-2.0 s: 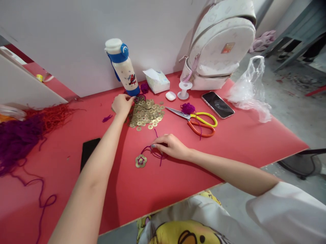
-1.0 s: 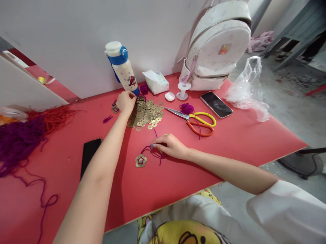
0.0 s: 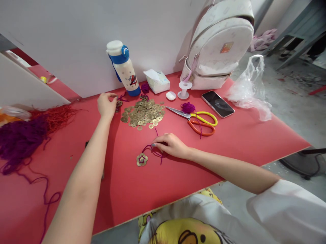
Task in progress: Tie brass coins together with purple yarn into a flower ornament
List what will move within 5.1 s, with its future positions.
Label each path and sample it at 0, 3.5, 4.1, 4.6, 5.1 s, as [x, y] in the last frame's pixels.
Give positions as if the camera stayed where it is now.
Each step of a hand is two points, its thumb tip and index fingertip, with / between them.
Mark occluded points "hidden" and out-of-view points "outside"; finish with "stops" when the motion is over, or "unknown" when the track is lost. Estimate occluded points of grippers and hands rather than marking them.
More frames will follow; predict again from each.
brass coin flower with long purple yarn: [142, 159] [142, 160] [142, 159] [144, 160] [146, 153]
right hand: [153, 144]/[152, 148] [155, 145]/[154, 148] [156, 144]/[155, 148] [157, 140]/[159, 146] [159, 133]/[157, 133]

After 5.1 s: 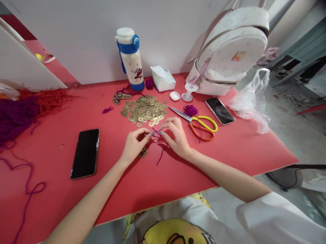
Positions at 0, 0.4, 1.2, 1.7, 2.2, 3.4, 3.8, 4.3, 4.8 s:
brass coin flower with long purple yarn: [144, 151] [147, 148] [145, 150] [160, 160] [143, 149] [145, 151] [154, 142] stops
left hand: [153, 133]/[151, 138] [152, 135]/[151, 140] [150, 136]/[151, 139] [163, 154]/[162, 158] [145, 133]/[146, 135] [150, 138]/[151, 140] [152, 138]/[155, 138] stops
right hand: [160, 132]/[158, 131] [156, 140]/[153, 142] [152, 145]/[157, 147] [171, 117]/[175, 129] [152, 147]/[147, 140] [150, 151]/[152, 153] [159, 135]/[159, 142] [161, 131]/[160, 137] [157, 136]/[156, 136]

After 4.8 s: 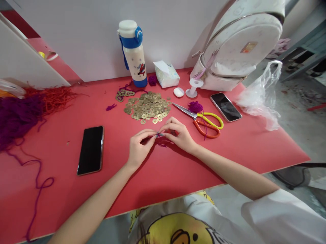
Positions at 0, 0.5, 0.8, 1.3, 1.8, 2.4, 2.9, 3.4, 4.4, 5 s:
brass coin flower with long purple yarn: [159, 140] [159, 144] [159, 144] [158, 141] [149, 147] [149, 149] [149, 150] [151, 149] [148, 150] [159, 139]
right hand: [161, 133]/[159, 133] [158, 138]/[161, 135] [158, 141]/[162, 138] [163, 132]/[166, 131] [173, 119]/[173, 110] [158, 139]/[157, 141] [159, 136]/[156, 132] [164, 131]/[164, 134] [167, 124]/[167, 126] [161, 135]/[159, 139]

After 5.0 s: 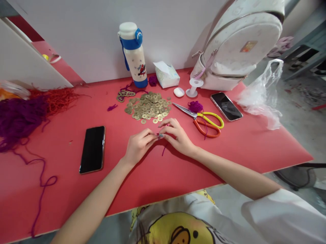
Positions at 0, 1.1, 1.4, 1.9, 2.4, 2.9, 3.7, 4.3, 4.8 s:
brass coin flower with long purple yarn: [159, 138] [167, 144] [146, 148] [149, 148] [149, 149] [158, 138] [155, 145] stops
left hand: [158, 138]/[159, 139] [167, 148]/[166, 152] [153, 131]/[154, 134] [154, 133]/[155, 136] [153, 133]/[154, 137] [156, 135]/[158, 138] stops
right hand: [161, 134]/[160, 138] [166, 124]/[172, 134] [171, 119]/[165, 126] [154, 146]/[154, 146] [153, 146]/[157, 144] [162, 135]/[162, 142] [170, 129]/[166, 136] [160, 135]/[161, 135] [164, 130]/[163, 131]

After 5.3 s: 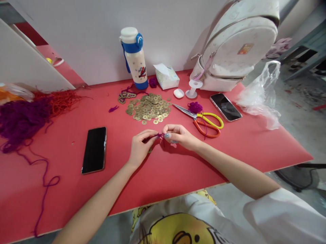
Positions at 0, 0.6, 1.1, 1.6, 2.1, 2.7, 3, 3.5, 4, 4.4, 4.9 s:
brass coin flower with long purple yarn: [154, 145] [149, 148] [150, 151] [151, 151] [151, 149] [150, 149] [150, 149] [149, 149] [149, 148] [147, 147] [156, 139]
left hand: [158, 136]/[159, 136] [155, 134]/[156, 135] [161, 138]/[158, 140] [161, 138]/[159, 138] [160, 135]/[154, 137] [159, 136]/[152, 140] [158, 136]/[157, 134] [156, 134]/[155, 136] [156, 135]/[155, 137] [153, 132]/[152, 134] [155, 135]/[155, 137]
right hand: [165, 135]/[166, 136] [160, 134]/[161, 135] [159, 140]/[163, 144] [160, 139]/[159, 138] [162, 133]/[163, 136] [168, 125]/[171, 130] [173, 117]/[175, 122] [156, 144]/[156, 141] [157, 143]/[159, 147] [157, 140]/[155, 137] [159, 141]/[158, 145]

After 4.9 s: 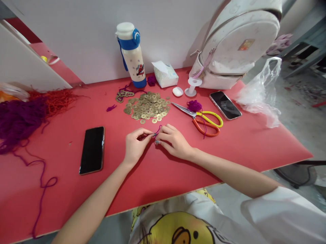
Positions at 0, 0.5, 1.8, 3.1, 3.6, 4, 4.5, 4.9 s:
brass coin flower with long purple yarn: [154, 138] [147, 146] [145, 146] [158, 136] [159, 137] [158, 140] [160, 142] [159, 138]
right hand: [157, 140]/[156, 144] [158, 137]/[158, 142] [160, 131]/[158, 132] [163, 128]/[163, 135] [163, 130]/[165, 137] [160, 132]/[159, 133] [158, 135]/[160, 136] [161, 129]/[163, 131]

